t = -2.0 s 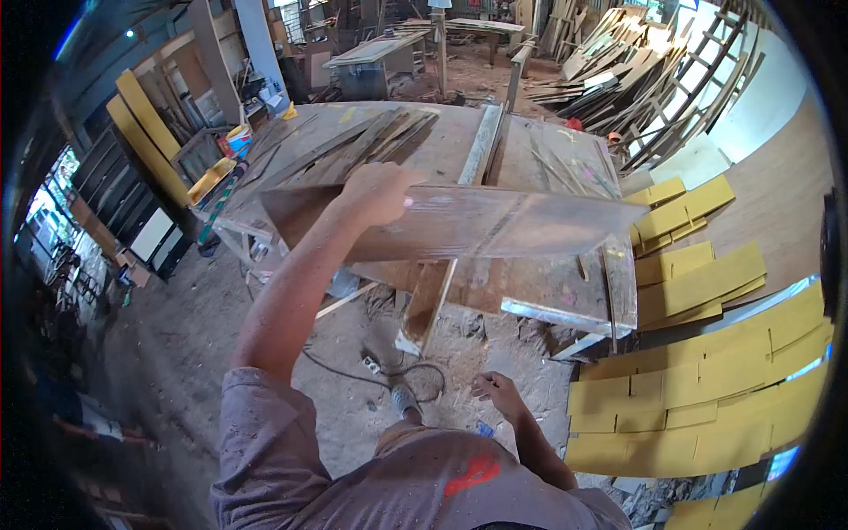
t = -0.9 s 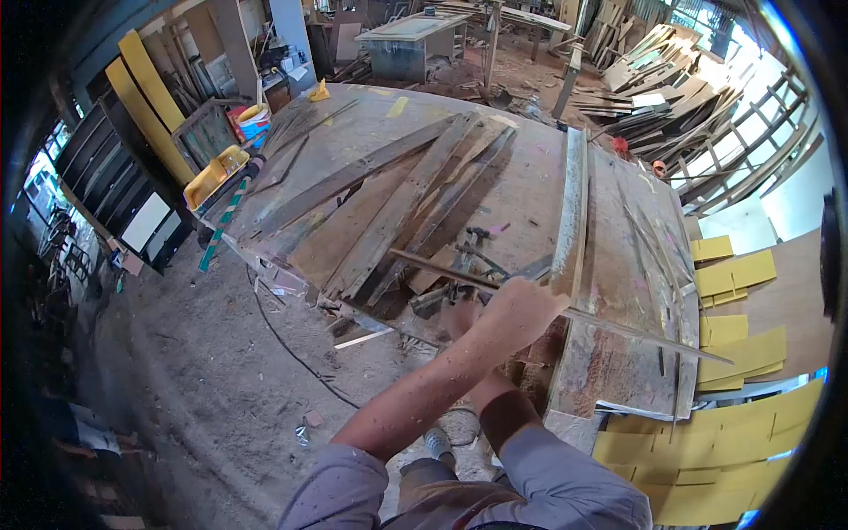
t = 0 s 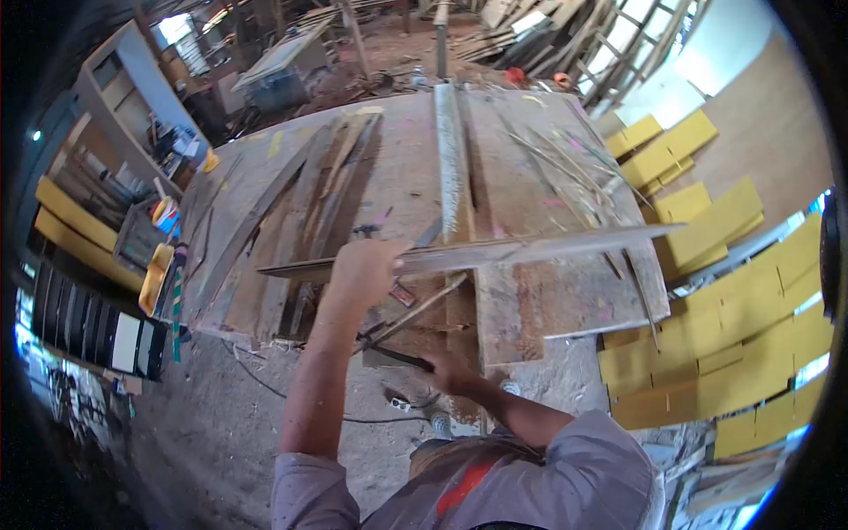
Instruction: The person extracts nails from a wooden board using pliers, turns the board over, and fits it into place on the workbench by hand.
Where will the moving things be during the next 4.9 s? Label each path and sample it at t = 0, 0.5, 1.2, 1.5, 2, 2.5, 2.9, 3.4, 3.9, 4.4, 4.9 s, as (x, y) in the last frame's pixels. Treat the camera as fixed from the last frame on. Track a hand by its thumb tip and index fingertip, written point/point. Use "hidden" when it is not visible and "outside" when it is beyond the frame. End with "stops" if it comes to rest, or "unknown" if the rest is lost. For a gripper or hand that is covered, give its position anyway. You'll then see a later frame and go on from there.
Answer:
wide plywood board: (470, 254) (500, 262) (510, 276) (510, 281) (516, 274) (517, 266) (520, 266) (519, 257) (510, 261) (507, 250) (509, 251)
dark long-handled pincer pliers: (398, 355) (553, 317) (555, 313) (561, 307) (561, 300) (558, 289) (564, 288) (567, 273) (563, 286) (561, 271) (562, 271)
left hand: (400, 266)/(409, 249) (412, 270)/(415, 249) (419, 294)/(422, 278) (437, 296)/(426, 284) (437, 288)/(420, 280) (438, 281)/(420, 272) (441, 282)/(421, 276) (439, 271)/(421, 266) (440, 279)/(421, 274) (441, 268)/(421, 264) (443, 270)/(420, 267)
right hand: (411, 372)/(421, 368) (544, 356)/(552, 361) (557, 345)/(556, 355) (561, 335)/(561, 336) (562, 334)/(567, 347) (565, 323)/(562, 311) (567, 320)/(574, 324) (573, 301)/(568, 290) (573, 303)/(557, 299) (564, 293)/(569, 309) (564, 298)/(563, 306)

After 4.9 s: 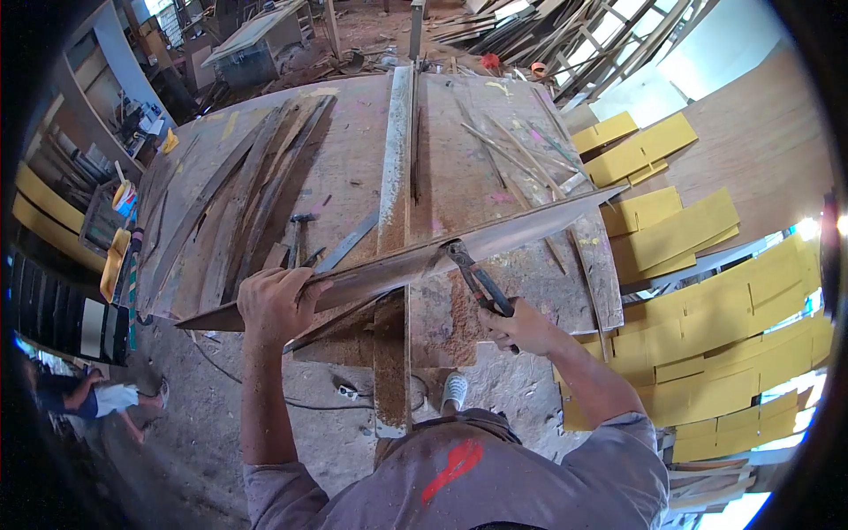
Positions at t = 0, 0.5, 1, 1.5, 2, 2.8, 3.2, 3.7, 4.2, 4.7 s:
wide plywood board: (408, 264) (411, 260) (415, 249) (412, 257) (418, 269) (420, 279) (418, 270) (420, 272) (428, 275) (423, 280)
dark long-handled pincer pliers: (481, 285) (490, 296) (499, 299) (490, 312) (470, 345) (460, 314) (467, 300) (487, 299) (486, 385) (447, 327)
left hand: (330, 284)/(308, 278) (318, 277)/(304, 274) (327, 261)/(309, 255) (330, 266)/(308, 258) (332, 276)/(312, 269) (339, 294)/(317, 289) (338, 291)/(315, 288) (337, 283)/(319, 277) (344, 281)/(320, 273) (345, 286)/(318, 276)
right hand: (479, 316)/(481, 323) (499, 319)/(504, 310) (498, 320)/(499, 323) (491, 333)/(484, 332) (469, 365)/(469, 357) (457, 338)/(459, 345) (474, 323)/(474, 331) (506, 320)/(497, 301) (488, 401)/(484, 390) (442, 348)/(443, 339)

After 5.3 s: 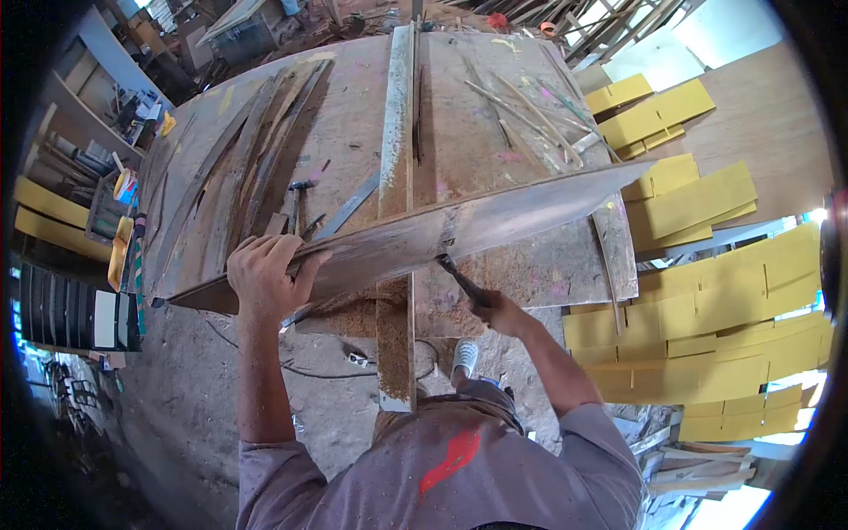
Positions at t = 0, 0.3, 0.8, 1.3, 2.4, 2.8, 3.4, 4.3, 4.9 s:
wide plywood board: (413, 240) (399, 232) (396, 282) (388, 287) (392, 296) (396, 286) (450, 290) (474, 300) (459, 322)
dark long-handled pincer pliers: (464, 282) (465, 276) (464, 319) (467, 312) (465, 312) (498, 325) (496, 342) (586, 343) (641, 280)
left hand: (326, 254)/(297, 251) (316, 253)/(287, 258) (320, 296)/(290, 298) (326, 289)/(297, 290) (333, 297)/(303, 296) (320, 292)/(289, 289) (363, 289)/(330, 278) (250, 323)/(222, 335) (199, 371)/(175, 346)
right hand: (466, 306)/(467, 303) (466, 296)/(467, 290) (460, 336)/(459, 334) (466, 337)/(463, 326) (461, 334)/(470, 338) (504, 337)/(514, 335) (490, 356)/(490, 348) (580, 340)/(576, 339) (654, 272)/(651, 264)

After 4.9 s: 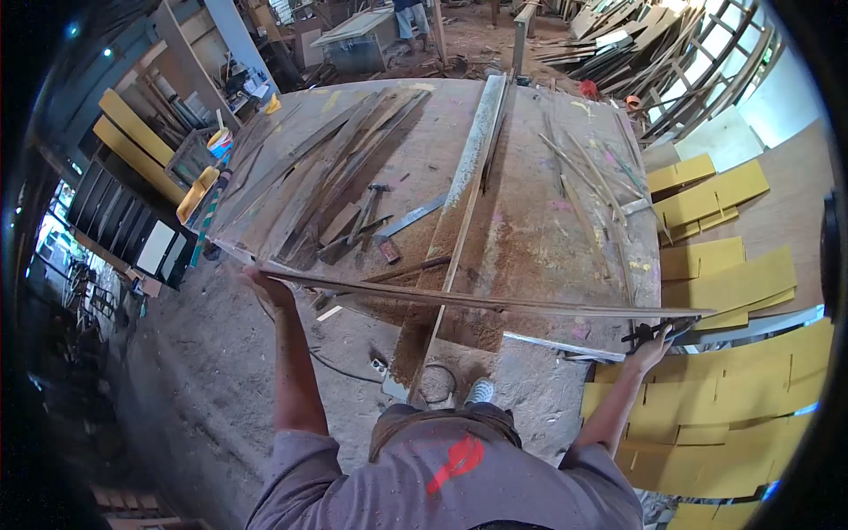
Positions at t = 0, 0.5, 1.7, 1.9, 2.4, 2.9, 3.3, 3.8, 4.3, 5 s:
wide plywood board: (470, 302) (434, 255) (319, 215) (343, 228) (378, 253) (437, 288) (455, 322) (474, 337) (477, 326) (493, 315)
dark long-handled pincer pliers: (656, 333) (632, 310) hidden hidden hidden hidden hidden hidden hidden hidden
metal-handled claw hammer: (371, 207) (371, 207) hidden hidden (364, 360) (610, 420) (598, 412) (599, 401) (639, 417) (592, 417)
left hand: (247, 273)/(234, 254) (280, 225)/(286, 235) (277, 236)/(291, 201) (284, 245)/(295, 210) (275, 263)/(295, 228) (233, 345)/(243, 276) (218, 387)/(241, 321) (221, 403)/(251, 331) (231, 387)/(255, 316) (256, 354)/(268, 270)
right hand: (669, 324)/(669, 320) (617, 311)/(622, 300) (368, 251)/(381, 242) (363, 255)/(377, 247) (373, 377)/(385, 378) (568, 445)/(582, 437) (573, 444)/(598, 430) (576, 440)/(600, 419) (602, 455)/(627, 435) (569, 451)/(584, 432)

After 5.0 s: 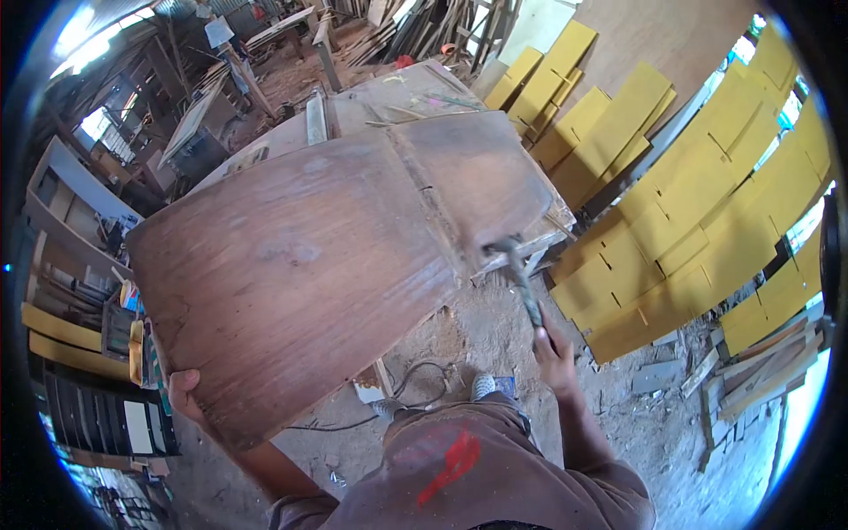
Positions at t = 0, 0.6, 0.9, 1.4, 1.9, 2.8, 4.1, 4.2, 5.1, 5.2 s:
wide plywood board: (344, 252) (341, 209) (360, 248) (314, 284) (285, 291) (323, 272) (398, 277) stops
dark long-handled pincer pliers: hidden hidden hidden hidden hidden hidden (444, 256) (446, 239) (399, 203) (391, 203)
metal-handled claw hammer: (523, 288) (410, 351) (337, 332) hidden hidden hidden hidden hidden hidden hidden
left hand: (187, 373)/(175, 314) (172, 291)/(162, 264) (182, 289)/(175, 278) (186, 306)/(185, 308) (177, 287)/(180, 280) (197, 283)/(198, 274) (316, 333)/(316, 331) (389, 354)/(390, 357) (413, 323)/(423, 332) (413, 323)/(423, 332)
right hand: (537, 334)/(539, 311) (438, 378)/(435, 354) (363, 363)/(361, 337) (300, 343)/(298, 322) (286, 330)/(284, 310) (258, 322)/(260, 308) (474, 254)/(475, 259) (467, 238)/(470, 242) (422, 181)/(412, 189) (410, 187)/(400, 191)

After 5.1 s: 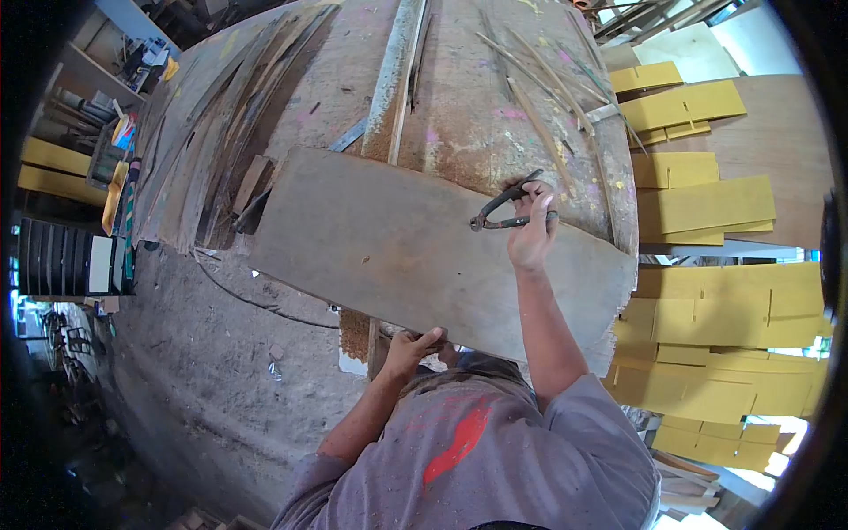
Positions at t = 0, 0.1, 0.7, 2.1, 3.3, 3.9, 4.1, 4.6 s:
wide plywood board: (444, 258) (442, 257) (429, 253) (363, 233) (479, 274) (437, 260) (432, 259) (481, 208)
dark long-handled pincer pliers: (507, 209) (502, 209) (497, 195) (266, 191) hidden (264, 161) stops
left hand: (437, 330)/(441, 337) (437, 330)/(441, 338) (436, 329)/(441, 334) (212, 211)/(218, 214) (283, 264)/(284, 268) (427, 336)/(434, 328) (421, 342)/(427, 337) (446, 473)/(443, 455)
right hand: (548, 194)/(528, 189) (533, 196)/(514, 187) (522, 150)/(509, 164) (263, 130)/(250, 140) (582, 334)/(576, 336) (546, 222)/(560, 224) (556, 230)/(568, 232) (649, 316)/(631, 306)

